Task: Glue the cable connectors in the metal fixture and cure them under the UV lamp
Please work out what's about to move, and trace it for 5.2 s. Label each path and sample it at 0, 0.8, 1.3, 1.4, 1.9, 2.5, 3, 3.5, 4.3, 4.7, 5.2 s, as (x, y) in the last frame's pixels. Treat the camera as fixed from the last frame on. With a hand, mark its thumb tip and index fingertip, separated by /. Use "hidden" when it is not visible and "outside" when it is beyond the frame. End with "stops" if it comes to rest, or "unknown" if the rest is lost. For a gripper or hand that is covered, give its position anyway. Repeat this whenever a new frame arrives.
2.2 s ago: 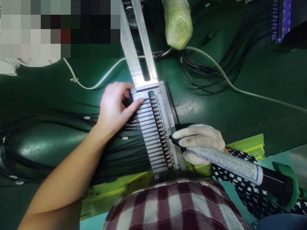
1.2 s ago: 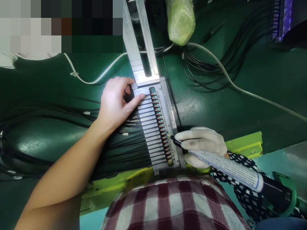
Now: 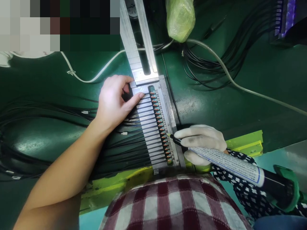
glue syringe with white label: (236, 167) (236, 167) (242, 172) (243, 173) (237, 173) (239, 176) (238, 174) (237, 172) (238, 182) (240, 181) (241, 182)

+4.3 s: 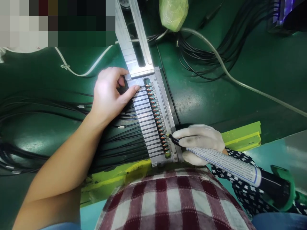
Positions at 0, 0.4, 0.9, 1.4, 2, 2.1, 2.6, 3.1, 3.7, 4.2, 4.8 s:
glue syringe with white label: (234, 167) (235, 166) (236, 167) (235, 164) (244, 175) (241, 176) (235, 172) (237, 173) (235, 171) (243, 182) (236, 180)
right hand: (180, 146)/(181, 147) (182, 145)/(182, 147) (182, 146)/(183, 148) (181, 145)/(181, 146) (186, 151)/(185, 150) (185, 153)/(185, 153) (182, 151)/(183, 151) (184, 152)/(184, 153) (182, 151)/(183, 151) (188, 159)/(187, 156) (184, 158)/(184, 156)

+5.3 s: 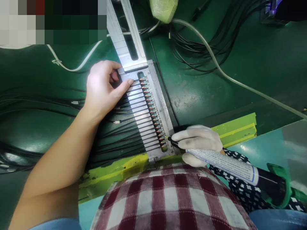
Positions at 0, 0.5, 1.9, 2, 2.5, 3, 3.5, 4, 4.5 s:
glue syringe with white label: (231, 167) (232, 166) (230, 174) (229, 173) (231, 175) (231, 175) (230, 173) (238, 182) (230, 181)
right hand: (180, 150)/(181, 148) (180, 150)/(180, 147) (179, 155)/(179, 151) (180, 156)/(180, 151) (181, 157)/(181, 153) (181, 157)/(181, 153) (180, 155)/(180, 151) (186, 159)/(184, 156) (181, 160)/(181, 157)

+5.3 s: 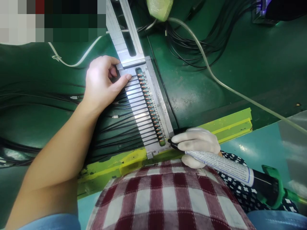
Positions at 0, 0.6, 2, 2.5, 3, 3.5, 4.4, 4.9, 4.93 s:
glue syringe with white label: (227, 168) (225, 166) (229, 175) (229, 175) (227, 173) (230, 175) (229, 173) outside outside
left hand: (131, 78)/(121, 67) (128, 79)/(121, 68) (129, 79)/(122, 66) (129, 78)/(121, 67) (135, 79)/(120, 66) (137, 79)/(119, 65) (131, 77)/(120, 66) (140, 63)/(130, 48) (146, 55)/(135, 40)
right hand: (180, 152)/(179, 149) (178, 152)/(178, 146) (181, 159)/(181, 156) (181, 159)/(182, 155) (179, 158)/(180, 152) (183, 159)/(181, 155) (183, 159)/(182, 154) outside/(274, 70) outside/(284, 61)

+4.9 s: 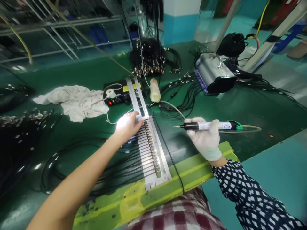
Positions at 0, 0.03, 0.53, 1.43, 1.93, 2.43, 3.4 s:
glue syringe with white label: (210, 126) (212, 122) (224, 117) (174, 129) (175, 115) hidden hidden
plastic-wrapped cardboard tube: (155, 91) (155, 91) (146, 94) (139, 159) (152, 149) (175, 88) hidden
left hand: (145, 120)/(141, 115) (148, 117)/(144, 112) (148, 109)/(144, 94) (119, 184)/(123, 173) (138, 178)/(134, 158) (130, 154)/(130, 143) (131, 143)/(128, 134)
right hand: (216, 119)/(193, 121) (218, 116)/(196, 118) (227, 112)/(207, 112) (164, 133)/(150, 130) (171, 131)/(157, 124) (163, 83)/(168, 78) unknown

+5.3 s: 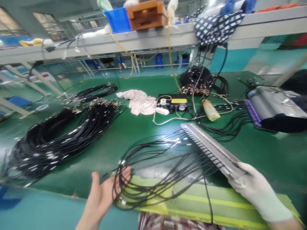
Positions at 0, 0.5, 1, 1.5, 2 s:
hinged metal cable fixture: (213, 153) outside outside outside outside
looped bundle of black cables: (158, 171) (210, 170) (266, 168) stops
silver UV curing lamp: (278, 109) (278, 109) (278, 109) (276, 110) outside
right hand: (233, 163)/(223, 159) outside unknown

